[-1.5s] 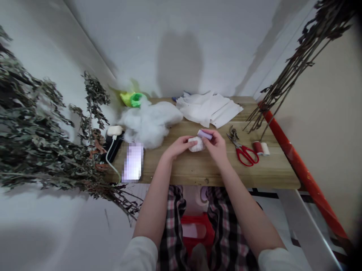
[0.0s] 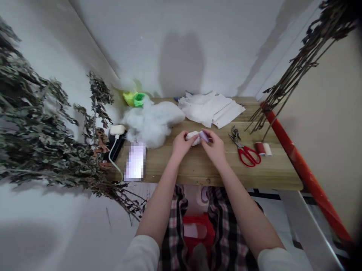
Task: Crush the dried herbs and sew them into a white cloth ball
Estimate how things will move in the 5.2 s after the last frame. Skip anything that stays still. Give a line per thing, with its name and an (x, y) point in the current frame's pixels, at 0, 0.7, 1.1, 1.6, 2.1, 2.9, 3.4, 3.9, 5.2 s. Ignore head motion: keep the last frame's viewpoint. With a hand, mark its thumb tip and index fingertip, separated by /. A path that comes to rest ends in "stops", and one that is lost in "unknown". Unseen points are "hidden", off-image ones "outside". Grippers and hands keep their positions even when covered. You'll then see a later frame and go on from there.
white cloth ball: (193, 138) (193, 134) (199, 137) (200, 138) (201, 138) (201, 137) (201, 137) (200, 137) (190, 141)
lilac thread spool: (204, 137) (202, 143) (204, 145) (206, 144) (207, 144) (207, 144) (208, 143) (207, 143) (211, 146)
left hand: (198, 136)/(193, 137) (194, 130)/(190, 134) (197, 135)/(193, 140) (161, 187)/(152, 182) (158, 187)/(148, 180) (153, 185)/(137, 182) (154, 185)/(141, 179) (158, 182)/(148, 175) (186, 135)/(194, 138)
right hand: (203, 140)/(202, 130) (194, 143)/(200, 133) (196, 144)/(203, 133) (197, 144)/(205, 135) (198, 144)/(206, 134) (198, 144)/(206, 135) (197, 144)/(206, 135) (197, 144)/(206, 135) (202, 145)/(200, 142)

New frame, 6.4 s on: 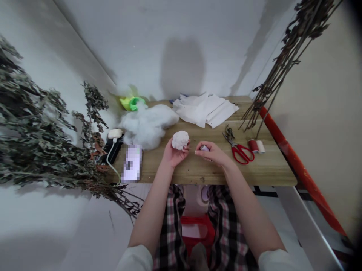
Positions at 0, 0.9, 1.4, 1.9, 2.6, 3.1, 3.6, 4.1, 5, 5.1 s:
white cloth ball: (180, 140) (183, 138) (188, 139) (192, 143) (195, 149) (188, 143) (189, 142) (190, 146) stops
lilac thread spool: (205, 149) (216, 151) (214, 152) (207, 154) (208, 142) (204, 145) (199, 150) stops
left hand: (176, 136)/(186, 136) (178, 135)/(183, 130) (182, 135)/(189, 132) (187, 136)/(196, 138) (202, 155)/(196, 143) (196, 145)/(188, 140) (193, 142)/(187, 137) (191, 146)/(189, 142) (151, 171)/(141, 172) (151, 169)/(141, 171)
right hand: (195, 152)/(198, 152) (208, 144)/(211, 147) (204, 147)/(208, 150) (198, 150)/(202, 150) (199, 139)/(203, 143) (197, 142)/(201, 143) (191, 146)/(194, 144) (191, 148)/(193, 148) stops

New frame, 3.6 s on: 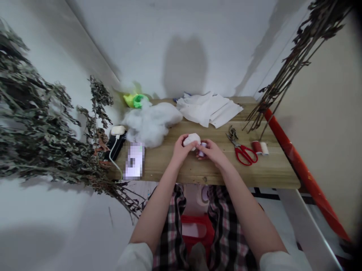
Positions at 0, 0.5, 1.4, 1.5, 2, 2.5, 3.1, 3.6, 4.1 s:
left hand: (196, 142)/(191, 136) (194, 145)/(192, 141) (154, 169)/(144, 170) (154, 167)/(143, 168) (149, 159)/(135, 158) (145, 154)/(130, 153) stops

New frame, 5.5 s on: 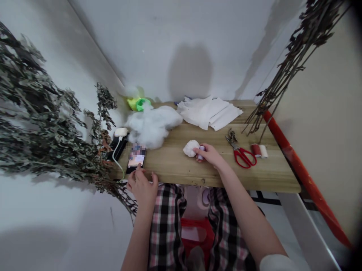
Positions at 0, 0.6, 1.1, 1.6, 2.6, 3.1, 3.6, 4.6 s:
white cloth ball: (191, 148) (191, 148) (193, 143) (193, 144) (192, 143) (195, 152) (192, 142) (187, 135)
lilac thread spool: (201, 152) (201, 152) (201, 151) (203, 148) (207, 148) (209, 146) (202, 144) hidden
left hand: (152, 174)/(145, 170) (158, 175)/(156, 174) (195, 142)/(195, 135) (193, 141)/(195, 144) (188, 139)/(193, 138) (198, 153)/(197, 147) (195, 142)/(189, 142) (185, 133)/(183, 133)
right hand: (193, 149)/(195, 149) (193, 149)/(195, 149) (193, 149)/(196, 148) (194, 145)/(197, 145) (199, 143)/(205, 146) (202, 140)/(206, 141) (196, 142)/(203, 141) (193, 148)/(192, 150)

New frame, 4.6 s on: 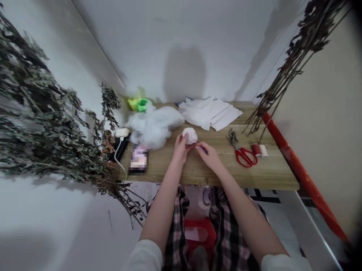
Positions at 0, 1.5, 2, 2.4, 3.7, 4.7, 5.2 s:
white cloth ball: (190, 135) (195, 138) (196, 141) (195, 141) (198, 143) (200, 148) (201, 149)
lilac thread spool: hidden (204, 151) hidden hidden (210, 148) (212, 147) (213, 147)
left hand: (188, 133)/(186, 133) (192, 134)/(194, 138) (192, 136)/(195, 140) (195, 137)/(195, 141) (197, 139)/(198, 143) (204, 148)/(202, 145) (203, 149)/(203, 145)
right hand: (197, 148)/(195, 150) (201, 144)/(201, 149) (201, 146)/(203, 150) (201, 146)/(202, 150) (205, 144)/(207, 145) (207, 141)/(210, 142) (209, 142)/(210, 140)

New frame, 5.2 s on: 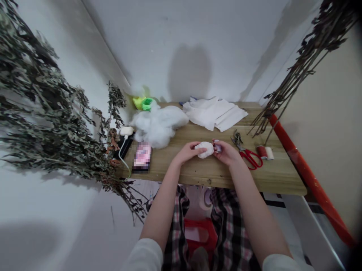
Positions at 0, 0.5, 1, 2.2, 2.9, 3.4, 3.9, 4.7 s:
white cloth ball: (205, 149) (205, 151) (203, 148) (196, 140) (196, 139) (196, 137) stops
lilac thread spool: (217, 148) (219, 142) (215, 142) (211, 145) (207, 148) stops
left hand: (206, 150)/(207, 146) (209, 153)/(207, 148) (209, 153)/(207, 145) (199, 138)/(197, 138) (198, 136)/(196, 137) (196, 133)/(195, 139) (195, 133)/(194, 141) (192, 132)/(193, 139)
right hand: (213, 142)/(214, 141) (213, 139)/(216, 136) (210, 141)/(211, 134) (206, 142)/(208, 139) (202, 145)/(204, 142) stops

